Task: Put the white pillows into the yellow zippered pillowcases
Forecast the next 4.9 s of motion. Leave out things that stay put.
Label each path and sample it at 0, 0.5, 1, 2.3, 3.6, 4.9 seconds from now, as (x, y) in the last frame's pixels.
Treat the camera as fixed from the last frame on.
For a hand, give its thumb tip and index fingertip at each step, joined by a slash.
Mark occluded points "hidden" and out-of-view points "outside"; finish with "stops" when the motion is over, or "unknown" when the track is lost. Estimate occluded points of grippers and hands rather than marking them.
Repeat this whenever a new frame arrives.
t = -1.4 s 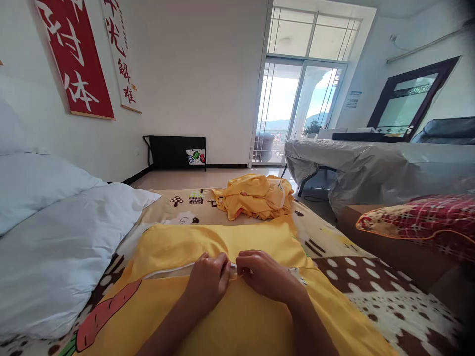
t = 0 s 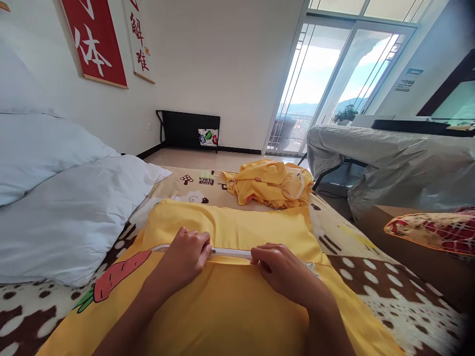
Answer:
pillow in yellow rabbit-print pillowcase: (230, 281) (219, 277) (207, 269) (216, 266) (219, 265) (221, 265)
left hand: (209, 242)/(205, 257) (194, 241)/(188, 256) (190, 242)/(184, 254) (197, 246)/(193, 258) (161, 245)/(147, 255) (140, 250)/(140, 252)
right hand: (266, 265)/(256, 272) (255, 263)/(248, 272) (204, 258)/(193, 261) (213, 251)/(210, 258) stops

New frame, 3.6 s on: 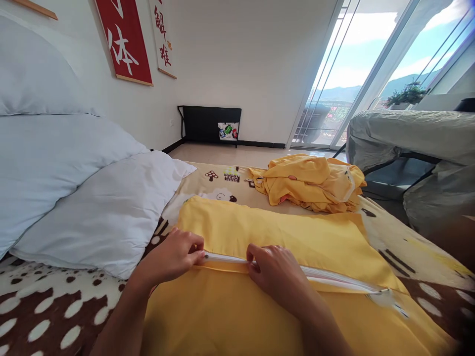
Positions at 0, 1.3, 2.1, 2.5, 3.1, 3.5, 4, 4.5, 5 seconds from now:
pillow in yellow rabbit-print pillowcase: (271, 283) (271, 282) (272, 284) (271, 283) (271, 283) (272, 285) (263, 289) (267, 293) (269, 301)
left hand: (203, 251)/(191, 263) (180, 253)/(180, 256) (176, 239)/(175, 250) (191, 264)/(193, 262) (194, 257)/(187, 258) (196, 257)/(187, 259) (191, 257)/(183, 259) (197, 245)/(199, 236) (264, 252)/(263, 233)
right hand: (259, 263)/(251, 266) (257, 263)/(251, 267) (251, 259)/(251, 264) (248, 258)/(246, 269) (248, 254)/(253, 264) (248, 258)/(252, 265) (290, 265)/(294, 271) (419, 311)/(413, 286) (289, 257)/(285, 236)

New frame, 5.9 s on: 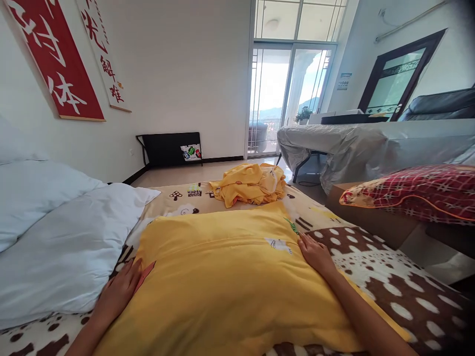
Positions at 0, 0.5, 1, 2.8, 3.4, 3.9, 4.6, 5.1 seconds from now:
pillow in yellow rabbit-print pillowcase: (226, 275) (223, 279) (226, 269) (224, 261) stops
left hand: (139, 277)/(142, 265) (133, 274)/(129, 283) (146, 240)/(148, 245) unknown
right hand: (301, 242)/(298, 235) (318, 248)/(318, 255) unknown

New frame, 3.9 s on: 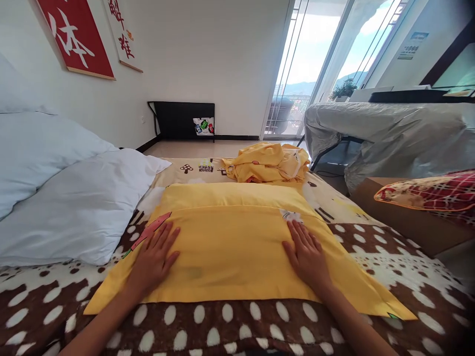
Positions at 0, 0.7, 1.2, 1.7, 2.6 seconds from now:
left hand: (176, 252)/(179, 229) (196, 272)/(198, 239) (206, 281)/(213, 235) (110, 291)/(125, 263) (169, 227)/(170, 216)
right hand: (287, 242)/(289, 222) (287, 257)/(296, 229) (274, 270)/(270, 233) (356, 269)/(350, 254) (314, 239)/(314, 225)

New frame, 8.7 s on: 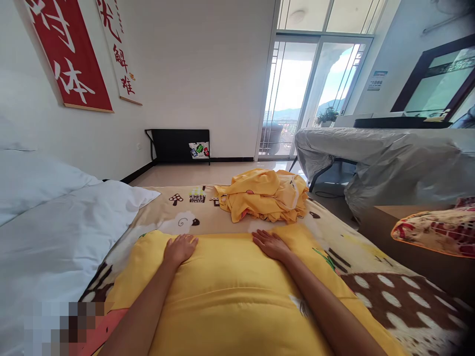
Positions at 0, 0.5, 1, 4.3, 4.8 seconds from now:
pillow in yellow rabbit-print pillowcase: (230, 295) (223, 292) (228, 292) hidden (210, 239)
left hand: (196, 239)/(193, 238) (150, 250)/(151, 240) unknown
right hand: (254, 239)/(253, 234) (281, 236)/(279, 228) (300, 233)/(296, 227) unknown

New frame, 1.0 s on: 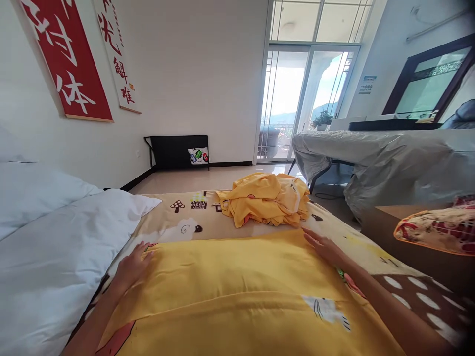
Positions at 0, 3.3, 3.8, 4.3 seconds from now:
pillow in yellow rabbit-print pillowcase: (234, 299) hidden (221, 246) (231, 326)

